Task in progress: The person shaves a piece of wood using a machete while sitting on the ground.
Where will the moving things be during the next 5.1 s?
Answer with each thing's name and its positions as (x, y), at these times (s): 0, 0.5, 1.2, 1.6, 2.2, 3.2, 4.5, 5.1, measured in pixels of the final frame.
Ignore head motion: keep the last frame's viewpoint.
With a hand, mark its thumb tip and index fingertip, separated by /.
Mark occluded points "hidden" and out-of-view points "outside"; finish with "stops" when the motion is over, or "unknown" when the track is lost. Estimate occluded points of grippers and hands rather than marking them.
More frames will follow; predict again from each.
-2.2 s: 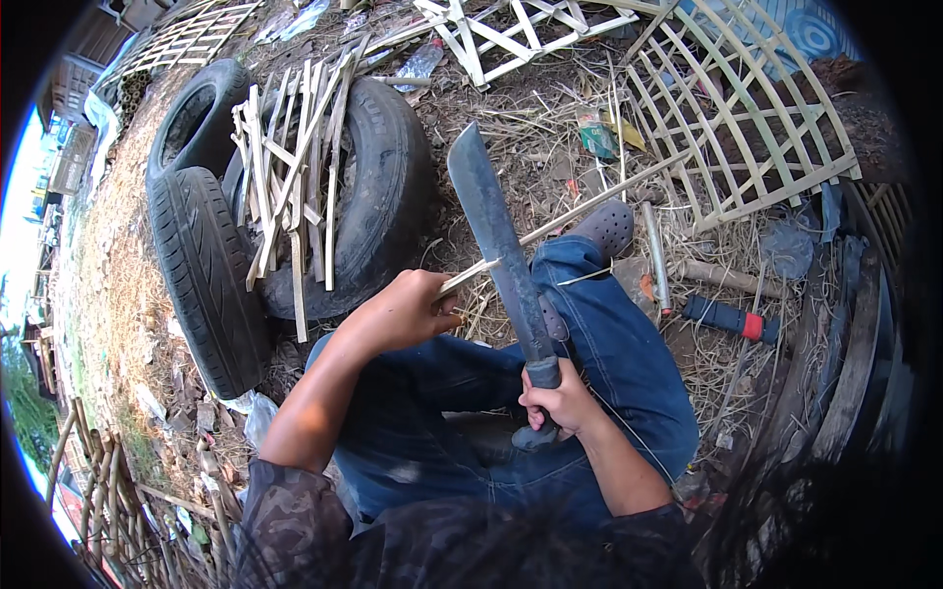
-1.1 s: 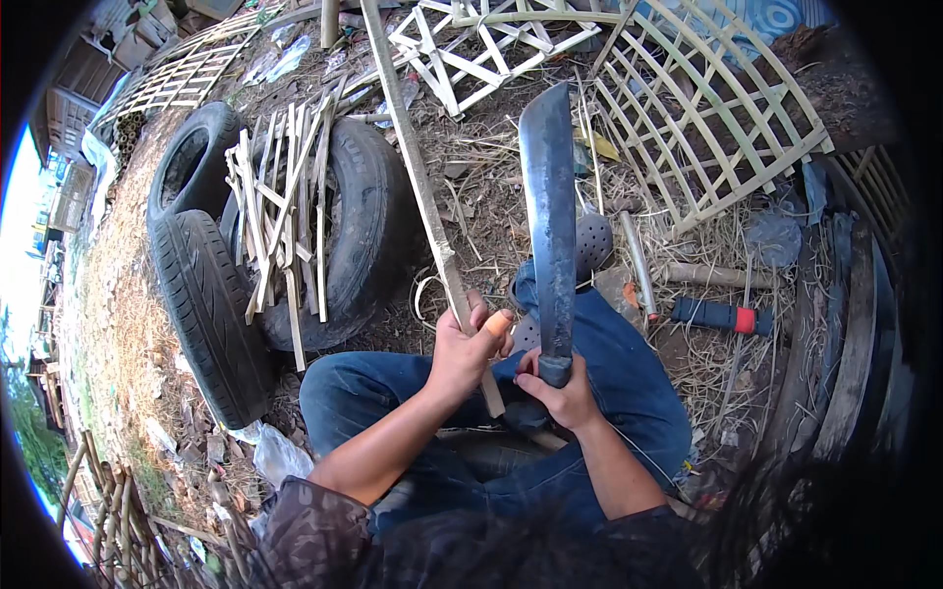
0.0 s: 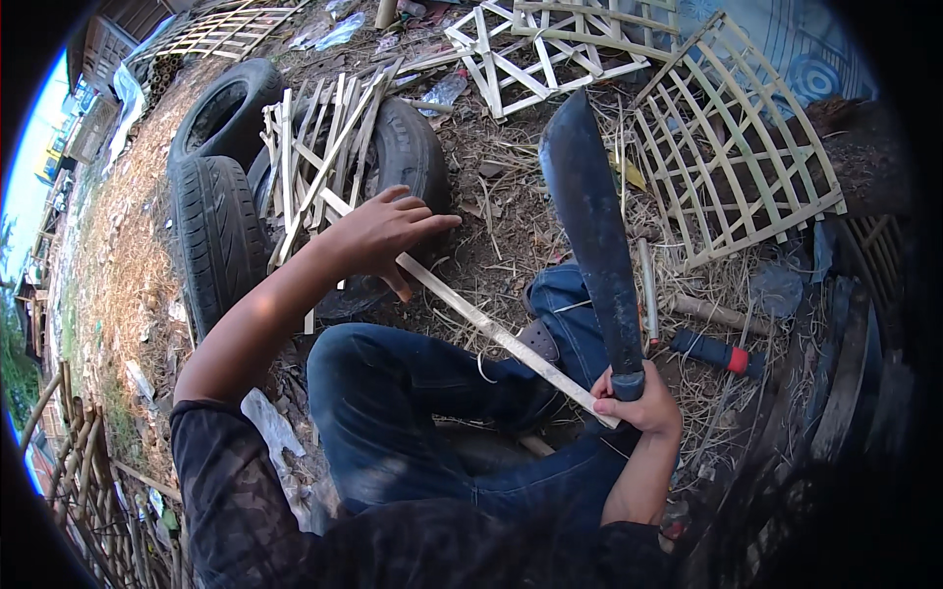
machete with dark handle: (607, 265) (642, 246) (556, 246) (567, 243) (630, 220) (599, 245) (695, 300) (560, 236)
long pale bamboo strip: (464, 306) (468, 294) (525, 307) (513, 317) (499, 302) (460, 311) (524, 354) (533, 323)
left hand: (400, 296)/(456, 221) (405, 348)/(389, 308) (472, 391)/(426, 367) (449, 383)/(411, 362) (439, 370)/(393, 355) (376, 400)/(322, 375) (453, 434)/(424, 387) (470, 410)/(436, 393)
right hand: (595, 409)/(605, 392) (658, 348)/(672, 342) (613, 346)/(632, 334) (617, 341)/(637, 331) (626, 331)/(637, 337) (658, 329)/(669, 322) (614, 323)/(619, 319) (589, 337)/(604, 342)

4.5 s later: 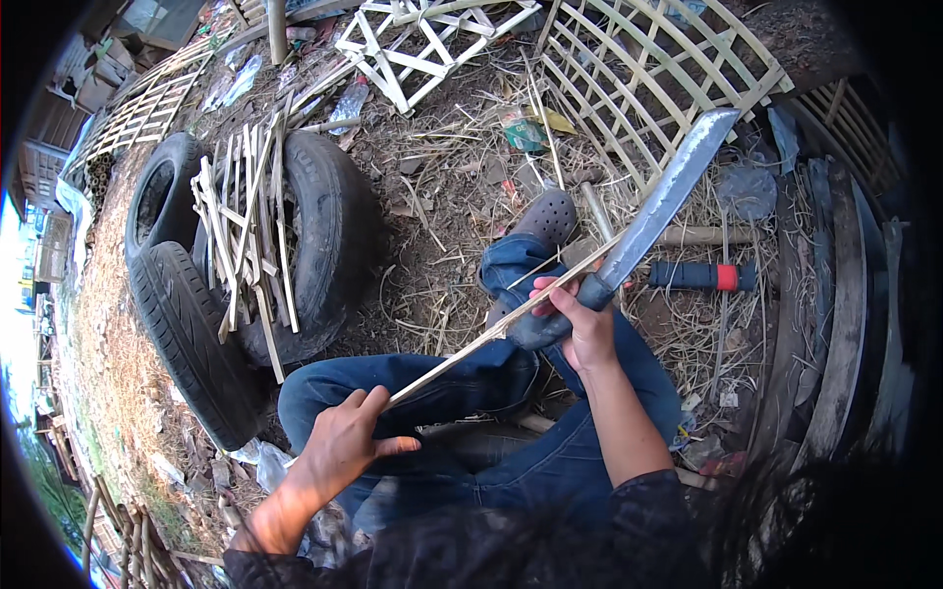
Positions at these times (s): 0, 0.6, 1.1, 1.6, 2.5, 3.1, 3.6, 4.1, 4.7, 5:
machete with dark handle: (641, 236) (473, 215) (451, 280) (445, 257) (503, 216) (464, 264) (650, 182) (512, 186) (640, 177) (748, 129)
long pale bamboo strip: (464, 350) (470, 315) (457, 333) (425, 326) (439, 310) (459, 325) (418, 230) (550, 265) (507, 271) (472, 240)
left hand: (419, 447)/(379, 409) (430, 420)/(393, 411) (412, 451)/(372, 440) (383, 456)/(341, 449) (391, 437)/(350, 428) (398, 426)/(363, 415) (391, 369)/(356, 365) (456, 386)/(415, 370) (420, 383)/(383, 353) (385, 351)/(353, 338)
right hand: (555, 289)/(562, 282) (538, 310)/(555, 310) (560, 310)/(572, 293) (537, 321)/(545, 304) (579, 289)/(587, 278) (570, 293)/(580, 275) (604, 265)/(610, 271) (615, 288)/(627, 278) (709, 292)/(722, 283) (755, 258)/(763, 259)

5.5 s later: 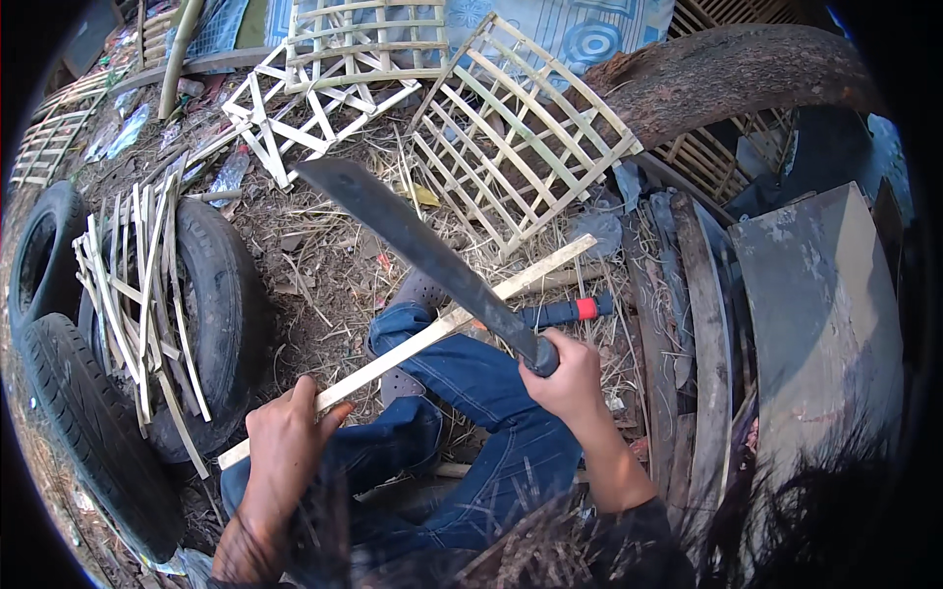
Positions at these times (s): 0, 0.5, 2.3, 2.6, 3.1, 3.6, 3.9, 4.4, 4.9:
machete with dark handle: (442, 265) (659, 198) (594, 276) (569, 261) (254, 353) (247, 419) (356, 236) (459, 245) (434, 267)
long pale bamboo strip: (417, 342) (423, 326) (431, 337) (401, 323) (298, 421) (286, 445) (295, 449) (306, 418) (281, 309)
left hand: (343, 409)/(309, 409) (328, 398)/(296, 411) (370, 421)/(327, 395) (340, 408)/(297, 406) (273, 533)/(254, 546) (303, 555)/(275, 573) (306, 556)/(278, 575) (316, 544)/(284, 556) (342, 361)/(372, 360)
right hand: (526, 356)/(540, 350) (648, 299)/(655, 306) (489, 303)/(510, 314) (492, 326)/(510, 329) (356, 410)/(365, 400) (348, 407)/(350, 394) (420, 298)/(428, 294) (471, 331)/(484, 337) (445, 372)/(458, 366)

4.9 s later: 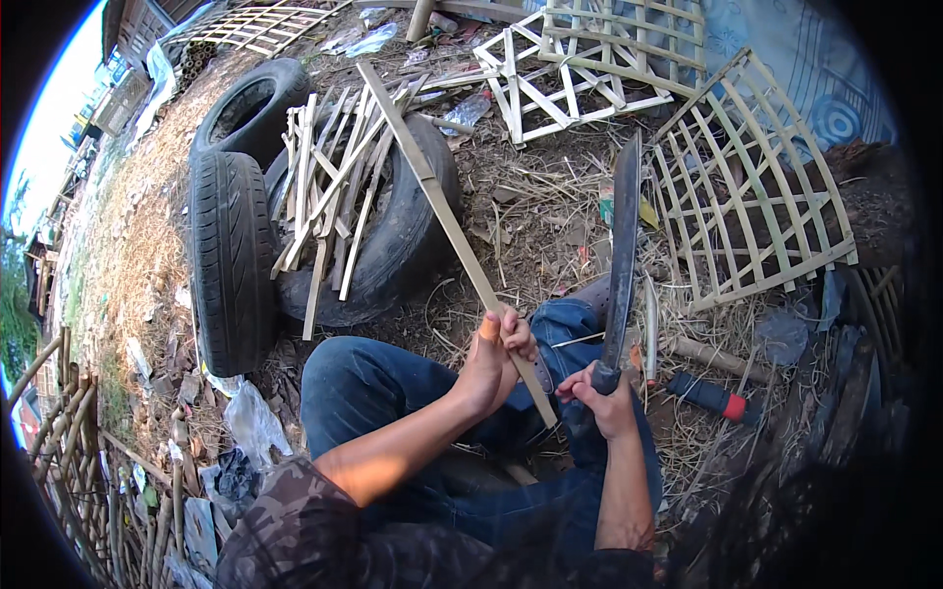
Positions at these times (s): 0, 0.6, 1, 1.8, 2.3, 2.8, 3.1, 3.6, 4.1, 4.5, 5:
machete with dark handle: (622, 280) (607, 279) (603, 282) (315, 338) (351, 353) (569, 227) (653, 231) (313, 363) (365, 355) (697, 226) (320, 352)
long pale bamboo strip: (457, 239) (437, 249) (408, 314) (403, 337) (401, 336) (418, 351) (415, 331) (388, 320) (390, 324) (398, 316) (404, 321)
left hand: (485, 313)/(515, 331) (405, 329)/(359, 238) (330, 318)/(335, 251) (357, 444)/(318, 459) (357, 436)/(323, 452) (357, 441)/(346, 458) (352, 438)/(321, 451) (323, 426)/(311, 447) (343, 437)/(325, 449) (342, 437)/(319, 452) (349, 445)/(319, 460)
right hand: (574, 384)/(589, 386) (583, 400)/(597, 390) (597, 405)/(603, 387) (409, 394)/(423, 378) (452, 369)/(462, 354) (615, 301)/(624, 302) (651, 317)/(657, 326) (413, 395)/(424, 377) (476, 360)/(483, 341) (689, 321)/(695, 331) (431, 364)/(443, 347)

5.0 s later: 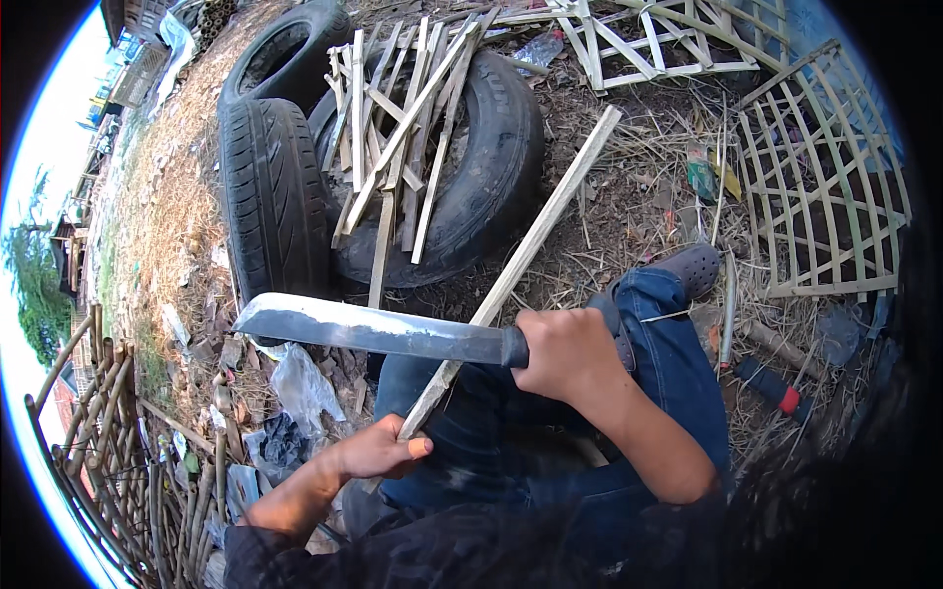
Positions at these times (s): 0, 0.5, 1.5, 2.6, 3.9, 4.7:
machete with dark handle: (398, 334) (750, 167) (806, 197) (666, 187) (429, 327) (769, 218)
long pale bamboo strip: (498, 294) (496, 287) (479, 290) (501, 324) (514, 324) (523, 334)
left hand: (433, 441)/(397, 458) (430, 437)/(403, 452) (423, 443)/(403, 452) (385, 428)/(388, 445) (428, 447)/(387, 428) (442, 439)/(391, 421)
right hand: (532, 348)/(546, 329) (748, 265)/(754, 276) (789, 282)/(789, 295) (714, 277)/(721, 273) (539, 399)/(555, 382) (752, 306)/(753, 318)

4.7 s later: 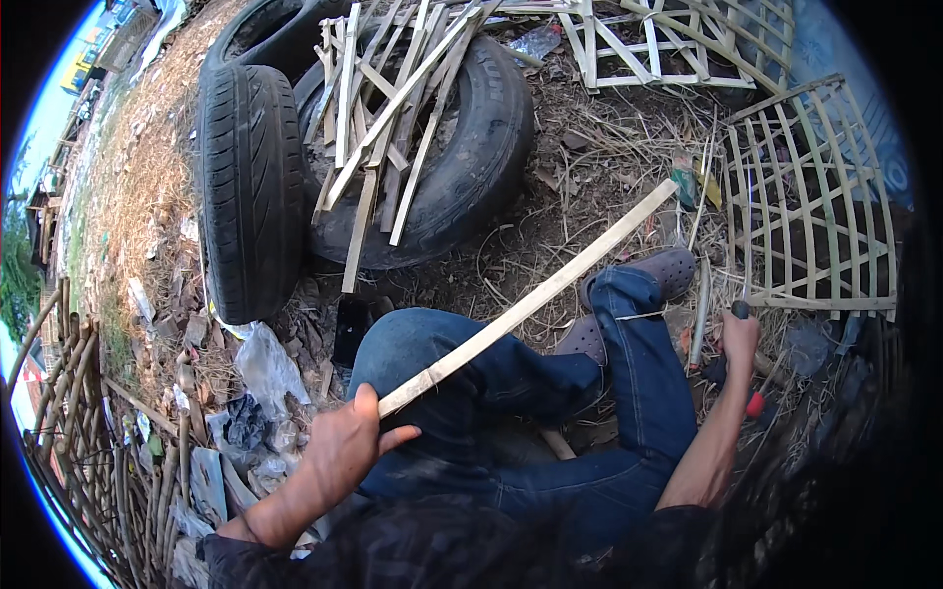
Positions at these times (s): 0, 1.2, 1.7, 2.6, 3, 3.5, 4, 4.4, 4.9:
machete with dark handle: (748, 228) (741, 220) (608, 229) (424, 277) (358, 332) (426, 332) (793, 280) (466, 262) (440, 332)
long pale bamboo strip: (501, 325) (492, 334) (489, 322) (470, 295) (488, 347) (488, 333) (493, 323) (483, 316) (498, 332)
left hand: (417, 430)/(365, 410) (419, 428)/(369, 410) (412, 433)/(360, 415) (409, 441)/(356, 410) (414, 457)/(350, 446) (415, 451)/(356, 440) (407, 443)/(362, 440) (415, 440)/(381, 447) (443, 446)/(388, 450)
right hand: (725, 311)/(725, 323) (723, 311)/(727, 319) (583, 377)/(599, 389) (507, 390)/(525, 383) (474, 401)/(489, 377) (546, 376)/(562, 360) (756, 361)/(757, 367) (537, 389)/(553, 385) (556, 383)/(572, 369)

